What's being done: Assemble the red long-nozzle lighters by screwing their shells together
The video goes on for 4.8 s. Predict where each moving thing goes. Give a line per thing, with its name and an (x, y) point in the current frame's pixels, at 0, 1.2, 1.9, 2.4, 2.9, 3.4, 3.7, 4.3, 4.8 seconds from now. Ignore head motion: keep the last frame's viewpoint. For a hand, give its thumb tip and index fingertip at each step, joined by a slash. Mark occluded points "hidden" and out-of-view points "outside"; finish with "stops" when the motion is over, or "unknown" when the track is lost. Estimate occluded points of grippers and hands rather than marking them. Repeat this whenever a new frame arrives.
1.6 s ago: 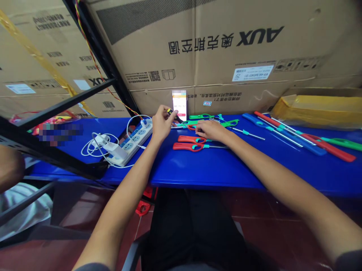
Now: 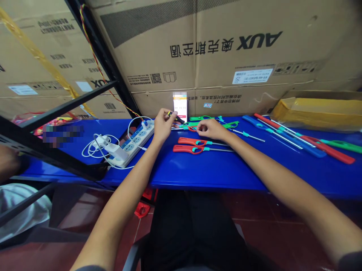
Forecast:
right hand: (198, 132)/(198, 133) (194, 128)/(196, 125) stops

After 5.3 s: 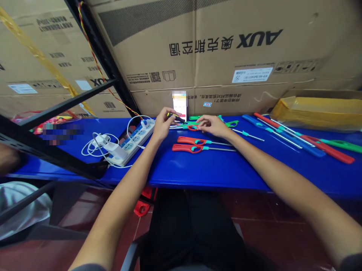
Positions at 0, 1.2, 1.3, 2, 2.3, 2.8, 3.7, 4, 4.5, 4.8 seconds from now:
black and yellow screwdriver: (177, 117) (178, 130) (177, 127) (178, 131) (180, 132) stops
red long-nozzle lighter: (192, 127) (194, 129) (193, 128) (195, 129) (194, 129) (195, 129) (197, 126) (198, 127) stops
left hand: (177, 117)/(175, 114) (179, 134)/(182, 130) (180, 132)/(181, 127) (181, 133)/(181, 132) (182, 127)/(182, 129) (180, 128)/(183, 130) (182, 125)/(184, 126) (187, 128)/(188, 127) (190, 130)/(193, 129) (191, 131)/(193, 130)
right hand: (197, 130)/(196, 125) (204, 131)/(199, 130) (203, 130)/(198, 130) (203, 128)/(199, 128) (203, 129)/(200, 128) (204, 131)/(199, 130) (204, 133)/(199, 129) (202, 134)/(200, 132) (202, 135)/(202, 135) (203, 135)/(202, 135)

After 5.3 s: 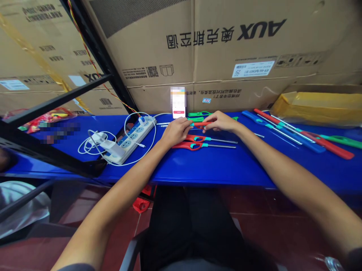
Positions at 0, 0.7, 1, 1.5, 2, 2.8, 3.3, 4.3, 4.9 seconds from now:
black and yellow screwdriver: (181, 129) (181, 129) (181, 129) (179, 126) (179, 128) (176, 122) (175, 119) stops
red long-nozzle lighter: (199, 124) (191, 123) stops
left hand: (191, 126)/(193, 125) (180, 125)/(184, 123) (180, 125)/(183, 124) (183, 126)/(183, 129) (178, 130)/(181, 130) (181, 126)/(182, 125) (181, 117)/(181, 120) (181, 117)/(178, 115) (182, 115)/(178, 118)
right hand: (204, 130)/(202, 130) (203, 124)/(200, 122) (203, 124)/(200, 122) (204, 123)/(202, 125) (201, 129)/(200, 130) (202, 128)/(202, 130) (202, 126)/(202, 127) (198, 125)/(202, 122) (198, 126)/(203, 121)

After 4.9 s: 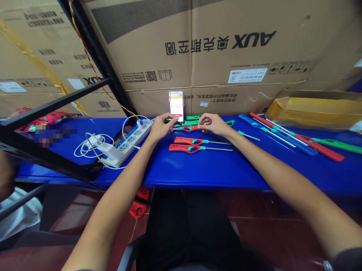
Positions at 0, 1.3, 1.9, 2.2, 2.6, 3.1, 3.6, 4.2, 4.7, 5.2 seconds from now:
black and yellow screwdriver: (171, 121) (173, 117) (176, 125) (177, 127) stops
left hand: (180, 118)/(176, 122) (180, 119)/(174, 117) (183, 131)/(179, 125) (181, 132)/(180, 128) (180, 136)/(182, 133) stops
right hand: (195, 129)/(200, 124) (196, 136)/(194, 133) (196, 133)/(194, 131) (198, 132)/(195, 131) (198, 132)/(197, 132) (197, 132)/(196, 133) stops

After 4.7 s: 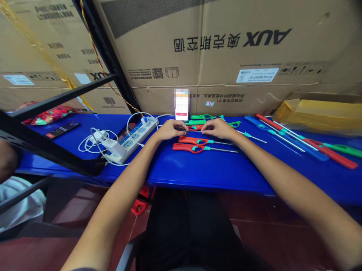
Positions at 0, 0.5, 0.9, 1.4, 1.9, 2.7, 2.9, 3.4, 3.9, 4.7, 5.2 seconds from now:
left hand: (185, 134)/(187, 132) (185, 134)/(188, 132) (185, 134)/(188, 132) (185, 134)/(187, 132) (184, 133)/(188, 131) (184, 131)/(188, 130) (186, 129)/(189, 128) (193, 131)/(194, 131) (183, 125)/(181, 127) (185, 129)/(187, 130) (187, 131)/(191, 131)

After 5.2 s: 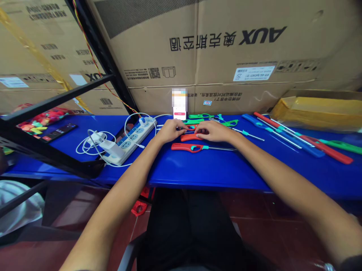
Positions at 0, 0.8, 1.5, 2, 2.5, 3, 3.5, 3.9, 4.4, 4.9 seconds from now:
black and yellow screwdriver: (180, 129) (177, 130) (176, 123) (174, 113) (176, 112) (179, 110) (171, 107) (175, 120) (185, 130) hidden
red long-nozzle lighter: (202, 136) (202, 138) (203, 136) (204, 134) (205, 133) (205, 133) (205, 134) (209, 136) stops
left hand: (186, 131)/(189, 131) (178, 134)/(182, 133) (180, 126)/(183, 123) (177, 108)/(173, 112) (185, 111)/(178, 110) (191, 112)/(182, 112) (179, 104)/(174, 107) (183, 124)/(178, 119) (185, 132)/(189, 129) (192, 131)/(192, 134)
right hand: (197, 136)/(195, 137) (197, 138)/(195, 138) (201, 142)/(199, 138) (202, 139)/(200, 136) (202, 138)/(200, 135) (202, 138)/(202, 136) (201, 139)/(200, 136) (207, 141)/(205, 137) stops

